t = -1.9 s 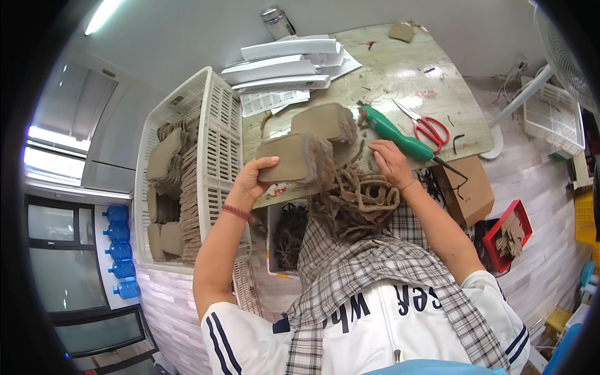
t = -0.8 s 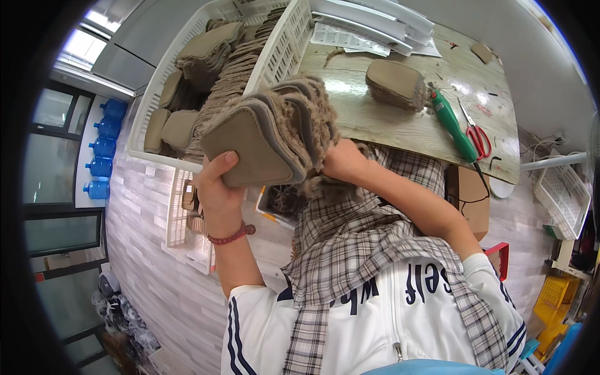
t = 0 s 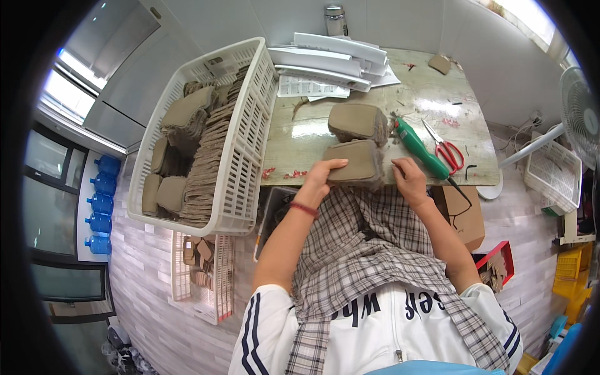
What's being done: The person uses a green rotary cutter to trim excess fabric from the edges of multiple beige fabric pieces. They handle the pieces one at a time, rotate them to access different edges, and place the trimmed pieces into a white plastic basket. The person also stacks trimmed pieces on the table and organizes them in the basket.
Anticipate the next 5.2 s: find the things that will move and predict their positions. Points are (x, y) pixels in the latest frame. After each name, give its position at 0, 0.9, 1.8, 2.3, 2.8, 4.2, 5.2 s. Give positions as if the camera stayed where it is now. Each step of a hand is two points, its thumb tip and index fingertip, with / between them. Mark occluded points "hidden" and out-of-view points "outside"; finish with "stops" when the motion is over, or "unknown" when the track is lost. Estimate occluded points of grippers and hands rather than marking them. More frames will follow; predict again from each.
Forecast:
stack of beige fabric pieces: (354, 163) (369, 150) stops
stack of beige fabric pieces: hidden hidden (196, 177) (193, 178) (183, 165) (364, 126) (364, 126)
left hand: (344, 160)/(346, 157) (154, 175)/(160, 169) (201, 175)/(198, 175) (198, 177)/(192, 177) (179, 172)/(171, 155) (153, 148)/(157, 153) (173, 113)/(175, 130)
right hand: (396, 169)/(395, 163) (411, 159)/(411, 148) (413, 170)/(412, 158) (412, 170)/(410, 159) (409, 168)/(408, 158) stops

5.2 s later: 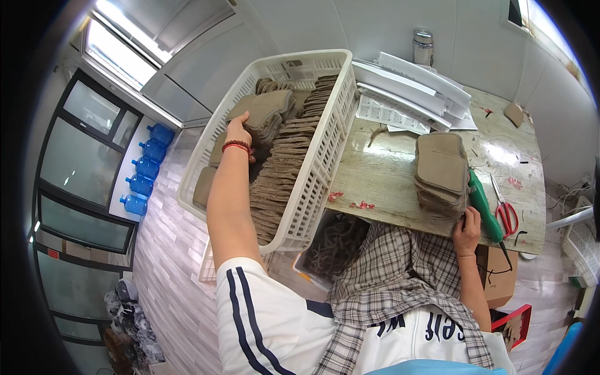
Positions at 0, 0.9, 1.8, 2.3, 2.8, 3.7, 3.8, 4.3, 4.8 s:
stack of beige fabric pieces: (256, 114) (262, 114) (251, 125) (337, 86) (373, 137) (383, 136) stops
left hand: (245, 108)/(244, 125) (252, 110)/(249, 127) (235, 116)/(233, 116) (305, 74)/(301, 69) (364, 130)/(354, 135) (242, 133)/(238, 160) (245, 136)/(243, 165) (254, 135)/(258, 142) (259, 138)/(255, 150)

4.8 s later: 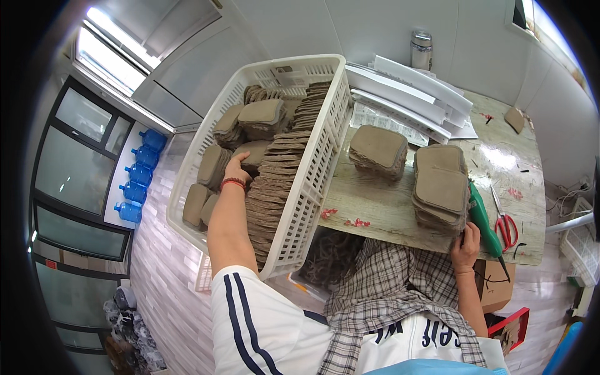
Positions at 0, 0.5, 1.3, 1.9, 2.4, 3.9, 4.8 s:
stack of beige fabric pieces: (253, 155) (242, 158) (357, 198) (376, 189) stops
stack of beige fabric pieces: (209, 209) (209, 209) (209, 209) (209, 209) (209, 209) (216, 223) (216, 220)
left hand: (248, 150)/(245, 161) (238, 148)/(235, 153) (347, 193)/(343, 182) (337, 211)/(333, 201) (233, 184)/(240, 183) (223, 232)/(238, 201) (224, 230)/(235, 212)

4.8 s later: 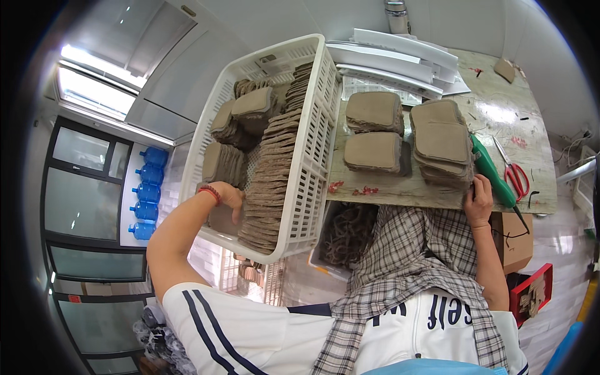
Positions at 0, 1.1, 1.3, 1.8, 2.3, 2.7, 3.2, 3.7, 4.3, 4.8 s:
green electric cutter: (491, 172) (491, 172) (487, 169) (500, 162) (510, 157) (516, 163) (521, 166) (522, 167) (518, 167) (511, 160)
stack of beige fabric pieces: (225, 216) (204, 173) (289, 130) (504, 116) (490, 129) (495, 128) stops
stack of beige fabric pieces: hidden hidden hidden hidden hidden hidden (234, 217) (237, 223) (230, 194) (459, 218)
left hand: (234, 224)/(243, 205) (201, 180)/(214, 147) (265, 138)/(288, 100) (496, 115)/(498, 106) (493, 127)/(491, 113) (427, 50)/(428, 50) (243, 194)/(249, 189) (244, 228)/(249, 202) (235, 198)/(234, 175) (440, 223)/(460, 168)
right hand: (475, 188)/(474, 178) (473, 188)/(473, 175) (483, 182)/(490, 169) (495, 174)/(510, 162) (504, 172)/(521, 163) (509, 171)/(526, 159) (516, 170)/(526, 157) (518, 171)/(525, 158) (514, 171)/(523, 156) (506, 173)/(517, 161)

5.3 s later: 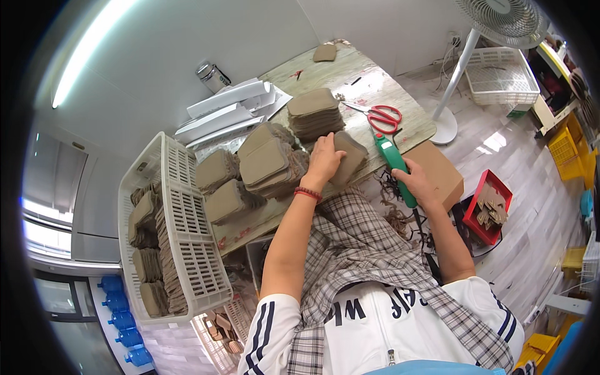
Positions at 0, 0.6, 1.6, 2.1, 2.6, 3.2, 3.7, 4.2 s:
green electric cutter: (395, 166) (397, 172) (394, 174) (393, 176) (357, 196) (339, 203) (339, 199) (342, 193)
single beige fabric piece: hidden (346, 151) (346, 151) (346, 150) (276, 169) (268, 182) (282, 181) (301, 186)
left hand: (344, 153)/(331, 133) (243, 218)/(211, 201) (341, 175)/(334, 152) (345, 167)/(337, 158) (287, 180)/(277, 173) (277, 192)/(269, 184) (293, 192)/(283, 184) (311, 198)/(304, 189)
right hand: (394, 171)/(395, 162) (396, 175)/(396, 178) (394, 174)/(394, 180) (391, 177)/(393, 180) (363, 212)/(366, 200) (345, 221)/(349, 206) (346, 216)/(351, 203) (347, 208)/(353, 197)

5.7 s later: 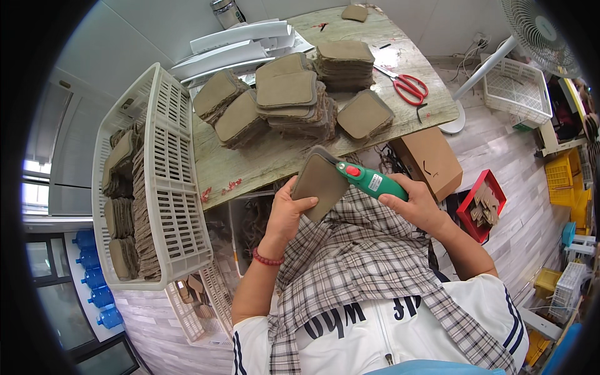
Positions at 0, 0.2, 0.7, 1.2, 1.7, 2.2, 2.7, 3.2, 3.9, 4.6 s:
green electric cutter: (371, 182) (368, 179) (367, 190) (363, 200) (353, 203) (357, 194) (351, 200) (341, 200) (353, 180) (367, 180)
single beige fabric piece: (320, 184) (323, 187) (299, 200) (297, 208) (316, 219) (292, 211) (289, 211) (299, 215) (241, 184) (241, 184)
left hand: (317, 199)/(314, 175) (320, 202)/(319, 178) (294, 201)/(292, 187) (293, 200)/(292, 190) (314, 209)/(315, 202) (286, 202)/(285, 197) (284, 199)/(283, 194) (297, 205)/(296, 200) (225, 169)/(212, 161) (267, 101)/(261, 78)
right hand: (381, 200)/(384, 185) (378, 198)/(380, 185) (381, 205)/(379, 192) (376, 215)/(375, 196) (368, 218)/(365, 196) (369, 210)/(369, 190) (364, 215)/(364, 192) (354, 216)/(354, 193) (363, 196)/(366, 182) (376, 196)/(378, 185)

